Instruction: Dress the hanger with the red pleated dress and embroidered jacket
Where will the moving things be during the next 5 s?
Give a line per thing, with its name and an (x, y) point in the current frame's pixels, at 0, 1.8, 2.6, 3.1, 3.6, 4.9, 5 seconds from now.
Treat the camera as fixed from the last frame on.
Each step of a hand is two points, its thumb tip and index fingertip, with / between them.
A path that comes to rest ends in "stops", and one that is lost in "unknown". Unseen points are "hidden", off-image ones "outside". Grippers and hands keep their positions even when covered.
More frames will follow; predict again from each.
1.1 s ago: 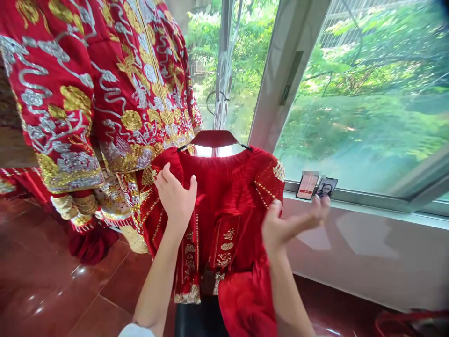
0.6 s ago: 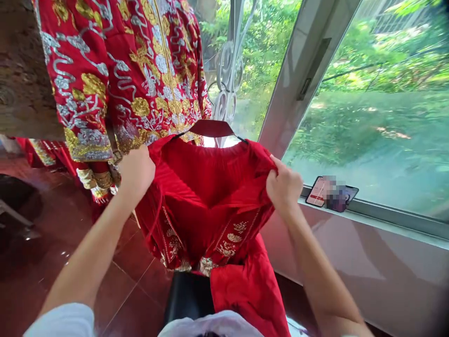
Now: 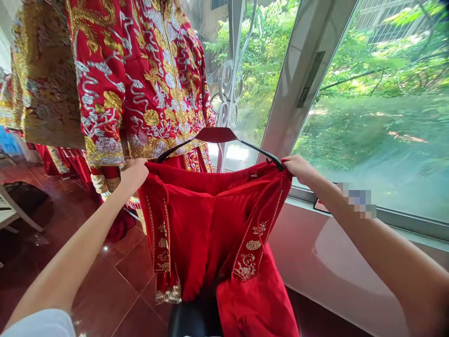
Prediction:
red pleated dress with gold embroidery: (210, 223) (215, 224) (238, 216) (230, 201) (223, 202) (210, 210) (214, 210)
right hand: (282, 171)/(272, 172) (275, 155)/(273, 168) (291, 158)/(288, 158) (254, 158)/(258, 164) (253, 146)/(250, 149) (229, 138)/(228, 136) (230, 136)/(227, 133)

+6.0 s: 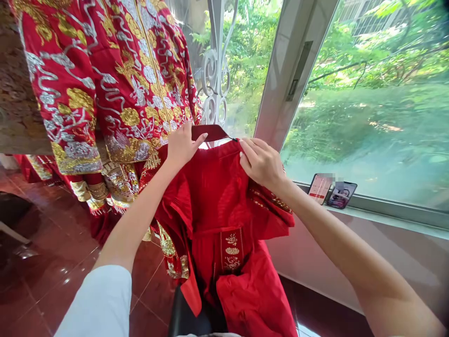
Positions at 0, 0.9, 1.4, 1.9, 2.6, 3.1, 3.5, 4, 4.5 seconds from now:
red pleated dress with gold embroidery: (214, 211) (200, 210) (196, 208) (200, 208) (202, 210) (196, 206) (208, 215) stops
dark red hanger: (208, 133) (196, 138) (196, 138) (196, 138) (207, 134) (207, 134) (214, 131) (206, 134) (206, 134)
left hand: (205, 135)/(192, 129) (188, 171)/(187, 178) (191, 201)/(190, 211) (191, 209)/(192, 208) (181, 166)/(177, 169) (135, 124)/(135, 125) (171, 148)/(173, 143) (176, 135)/(171, 149) (165, 156)/(168, 161)
right hand: (244, 152)/(235, 148) (219, 173)/(219, 179) (217, 191)/(228, 210) (203, 182)/(210, 198) (182, 139)/(182, 142) (179, 138)/(185, 143) (189, 141)/(186, 135) (242, 139)/(241, 141) (249, 146)/(251, 159)

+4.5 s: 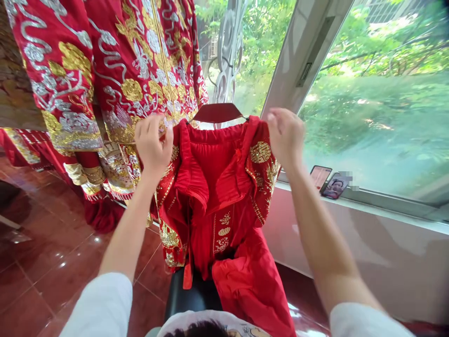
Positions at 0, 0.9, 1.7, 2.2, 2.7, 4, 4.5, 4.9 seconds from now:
red pleated dress with gold embroidery: (214, 197) (209, 193) (210, 197) (222, 207) (205, 204) (194, 204) (194, 202) (201, 196)
left hand: (172, 134)/(175, 141) (212, 234)/(213, 229) (213, 236)/(217, 236) (189, 146)/(182, 143) (166, 124)/(160, 135) (168, 123)/(161, 132) (161, 140)/(157, 126) (194, 197)/(194, 191)
right hand: (263, 128)/(262, 143) (215, 226)/(213, 228) (227, 200)/(227, 209) (261, 126)/(258, 123) unknown

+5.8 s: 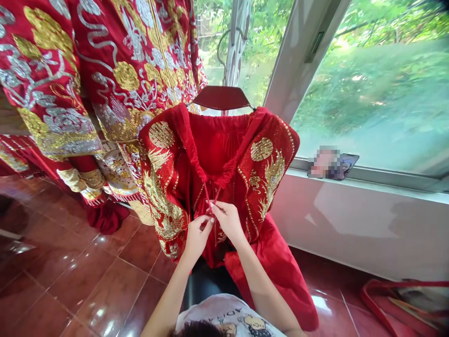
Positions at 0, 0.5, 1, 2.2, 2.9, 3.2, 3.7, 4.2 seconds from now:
left hand: (213, 218)/(217, 222) (213, 221)/(213, 213) (214, 208)/(220, 209) (187, 224)/(192, 229) (99, 156)/(103, 157) (186, 159)/(171, 149) (216, 141)/(213, 146) (211, 150)/(208, 152)
right hand: (210, 204)/(204, 204) (217, 209)/(212, 210) (218, 214)/(212, 219) (216, 215)/(220, 228) (260, 154)/(259, 158) (245, 159)/(244, 160) (235, 126)/(228, 133) (232, 146)/(223, 148)

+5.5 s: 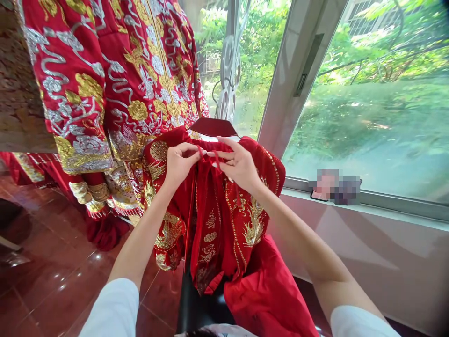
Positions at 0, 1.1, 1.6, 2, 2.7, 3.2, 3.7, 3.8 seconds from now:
left hand: (203, 151)/(200, 153) (188, 165)/(188, 166) (196, 160)/(189, 157) (200, 162)/(193, 162) (187, 156)/(183, 153) (177, 122)/(166, 138) (182, 152)/(176, 139) (184, 171)/(166, 152)
right hand: (215, 161)/(215, 136) (218, 162)/(207, 145) (226, 159)/(217, 159) (234, 153)/(227, 153) (248, 159)/(236, 157) (249, 127)/(258, 145) (270, 148)/(263, 145) (276, 153)/(275, 143)

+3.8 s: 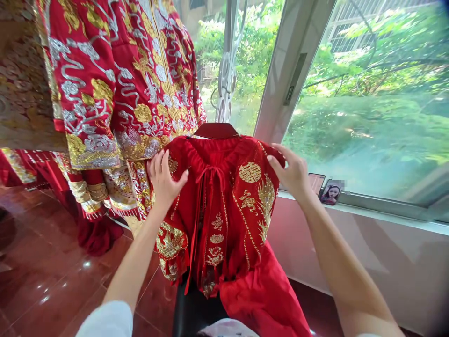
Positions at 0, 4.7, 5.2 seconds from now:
red pleated dress with gold embroidery: (214, 208) (208, 191) (208, 191)
red jacket with satin lining: (263, 298) (242, 294) (130, 325)
left hand: (185, 170)/(169, 152) (185, 265)/(184, 265) unknown
right hand: (268, 155)/(267, 146) (280, 250)/(281, 265) outside/(175, 321)

